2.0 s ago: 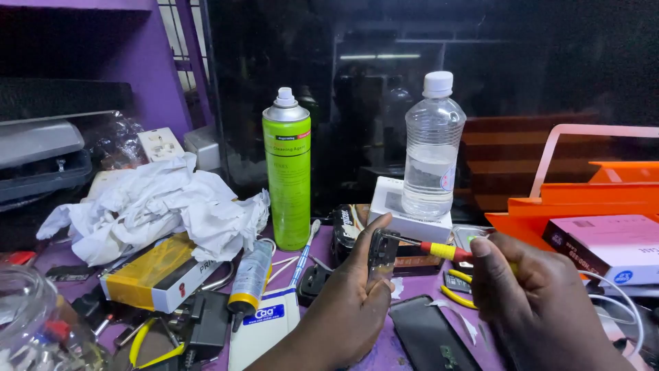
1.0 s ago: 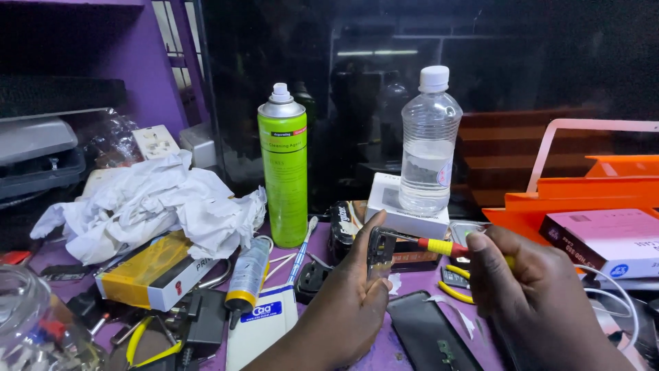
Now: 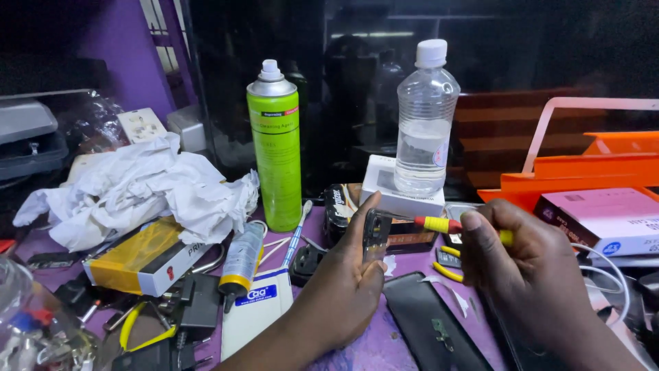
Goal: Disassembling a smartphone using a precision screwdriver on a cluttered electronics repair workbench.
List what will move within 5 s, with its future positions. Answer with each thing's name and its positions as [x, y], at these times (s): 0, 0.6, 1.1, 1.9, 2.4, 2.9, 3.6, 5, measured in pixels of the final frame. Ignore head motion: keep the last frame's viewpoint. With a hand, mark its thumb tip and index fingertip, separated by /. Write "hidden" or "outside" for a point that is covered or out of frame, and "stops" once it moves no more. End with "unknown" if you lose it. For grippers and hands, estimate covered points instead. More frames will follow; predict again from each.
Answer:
black smartphone without back cover: [374, 250] [373, 253] [358, 250] [348, 248] [346, 247] [348, 253] [359, 262] [404, 290]
red and yellow precision screwdriver: [450, 227] [453, 223] [491, 218] [459, 301] [489, 258] [451, 271] [480, 290] [464, 235]
black phone back cover: [435, 326] [435, 326] [435, 326] [439, 339] [456, 285] [424, 294] [404, 311] [404, 311]
left hand: [383, 264]/[380, 188] [383, 267]/[378, 191] [369, 247]/[357, 190] [367, 234]/[359, 193] [363, 232]/[359, 195] [367, 235]/[368, 208] [362, 228]/[370, 225] [414, 291]/[430, 280]
right hand: [468, 217]/[471, 257] [464, 220]/[465, 220] [492, 200]/[503, 209] [457, 323]/[471, 333] [472, 275]/[478, 283] [435, 281]/[449, 298] [457, 265]/[465, 259] [460, 196]/[453, 193]

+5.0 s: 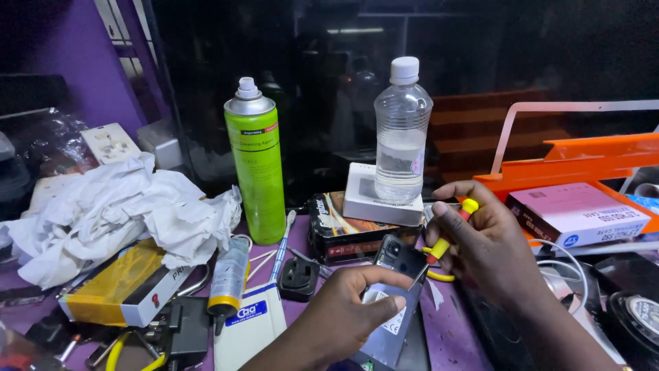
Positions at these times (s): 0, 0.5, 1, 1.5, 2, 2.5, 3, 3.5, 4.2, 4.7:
black smartphone without back cover: [391, 299] [390, 306] [385, 308] [382, 310] [381, 309] [379, 300] [381, 299] [380, 300] [376, 300] [371, 297]
red and yellow precision screwdriver: [444, 242] [439, 246] [439, 245] [438, 248] [443, 241] [435, 243] [433, 246] [431, 247] [425, 251] [426, 255]
left hand: [402, 299]/[415, 287] [401, 293]/[416, 296] [394, 288]/[411, 296] [388, 285]/[406, 298] [382, 297]/[400, 259] [377, 284]/[366, 240] [376, 286]/[373, 243] [377, 285]/[373, 244] [376, 285]/[373, 244] [371, 284]/[363, 239]
right hand: [439, 206]/[432, 203] [437, 209]/[433, 202] [434, 223]/[435, 201] [433, 234]/[433, 202] [442, 226]/[443, 200] [429, 252]/[439, 205] [428, 252]/[436, 205] [428, 252]/[434, 208] [420, 262]/[423, 229] [428, 252]/[443, 268]

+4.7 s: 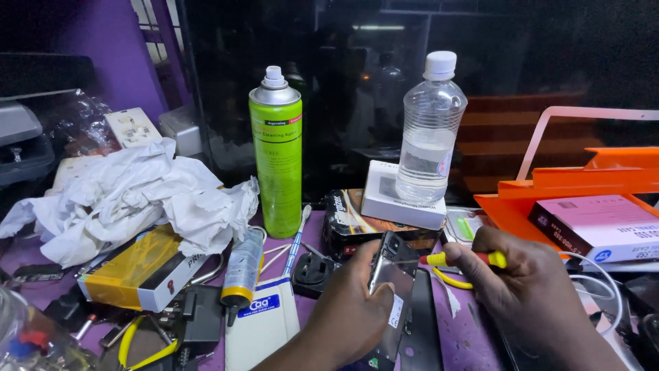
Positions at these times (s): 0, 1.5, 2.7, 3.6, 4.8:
black smartphone without back cover: [389, 298] [377, 283] [368, 270] [378, 279] [394, 308]
red and yellow precision screwdriver: [449, 259] [441, 256] [496, 299] [496, 311] [503, 278]
left hand: [390, 284]/[383, 238] [379, 273]/[370, 222] [366, 256]/[358, 223] [376, 268]/[378, 201] [411, 310]/[421, 297]
right hand: [452, 256]/[466, 274] [456, 249]/[461, 279] [494, 283]/[490, 267] [487, 290]/[482, 272] [507, 257]/[501, 239]

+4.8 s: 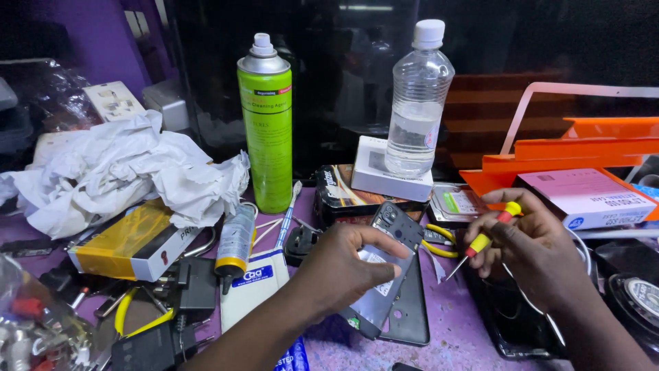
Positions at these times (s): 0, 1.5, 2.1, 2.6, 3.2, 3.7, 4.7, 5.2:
red and yellow precision screwdriver: [483, 240] [444, 204] [444, 206] [447, 206] [446, 200] [444, 204] [451, 201] [452, 201]
left hand: [398, 270]/[407, 258] [399, 246]/[409, 246] [400, 245]/[407, 249] [401, 249]/[407, 240] [385, 248]/[377, 204] [385, 249]/[375, 208] [384, 253]/[381, 207] [385, 251]/[382, 207]
right hand: [487, 220]/[482, 205] [450, 186]/[447, 167] [449, 194]/[451, 173] [451, 192]/[453, 172] [450, 213]/[464, 196] [446, 218]/[461, 202] [454, 208]/[471, 185] [455, 203]/[473, 184]

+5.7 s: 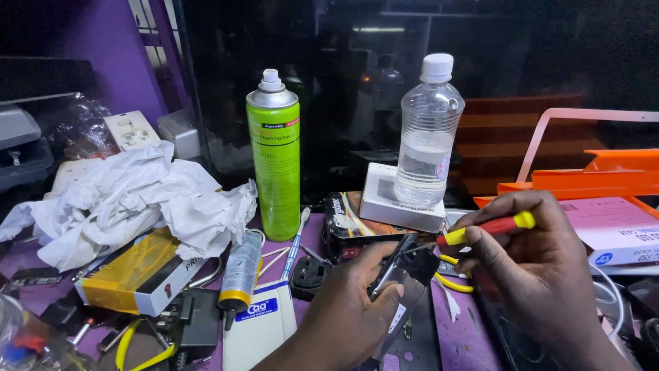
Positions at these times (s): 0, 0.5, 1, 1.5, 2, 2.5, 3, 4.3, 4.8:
black smartphone without back cover: [398, 298] [399, 298] [399, 298] [401, 299] [400, 298] [397, 297] [389, 295] [388, 293] [386, 289]
red and yellow precision screwdriver: [468, 234] [472, 233] [471, 234] [471, 236] [464, 248] [467, 258] [454, 246] stops
left hand: [397, 290]/[397, 238] [398, 290]/[398, 237] [400, 290]/[395, 238] [400, 292]/[394, 240] [399, 290]/[391, 239] [399, 288]/[384, 236] [389, 282]/[379, 233] [390, 289]/[379, 236] [385, 283]/[382, 233]
right hand: [473, 237]/[493, 215] [479, 235]/[496, 213] [478, 235]/[495, 214] [477, 239]/[495, 218] [462, 265]/[478, 237] [458, 250]/[486, 263] [467, 250]/[466, 238] [463, 248]/[476, 268] [462, 252]/[464, 249]

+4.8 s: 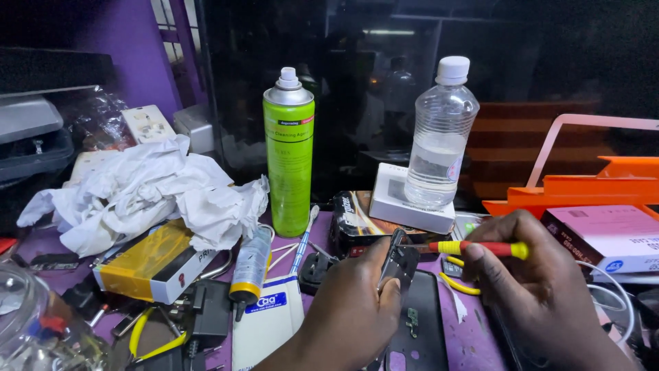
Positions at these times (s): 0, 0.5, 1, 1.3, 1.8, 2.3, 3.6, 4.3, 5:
black smartphone without back cover: [393, 289] [392, 288] [392, 286] [391, 286] [388, 282] [388, 286] [398, 293] [400, 296] [404, 298]
red and yellow precision screwdriver: [465, 248] [460, 247] [462, 251] [458, 250] [494, 237] [500, 325] [455, 238] [463, 236] [467, 235]
left hand: [393, 282]/[391, 233] [394, 280]/[388, 228] [395, 281]/[388, 230] [393, 279]/[388, 227] [394, 266]/[385, 222] [394, 270]/[384, 223] [411, 292]/[422, 276] [409, 272]/[424, 273] [408, 272]/[425, 280]
right hand: [471, 254]/[472, 251] [472, 251]/[471, 249] [471, 249]/[480, 269] [462, 255]/[476, 275] [501, 230]/[518, 222] [490, 307]/[494, 290] [457, 219]/[454, 203] [467, 218]/[470, 201] [470, 218]/[476, 199]

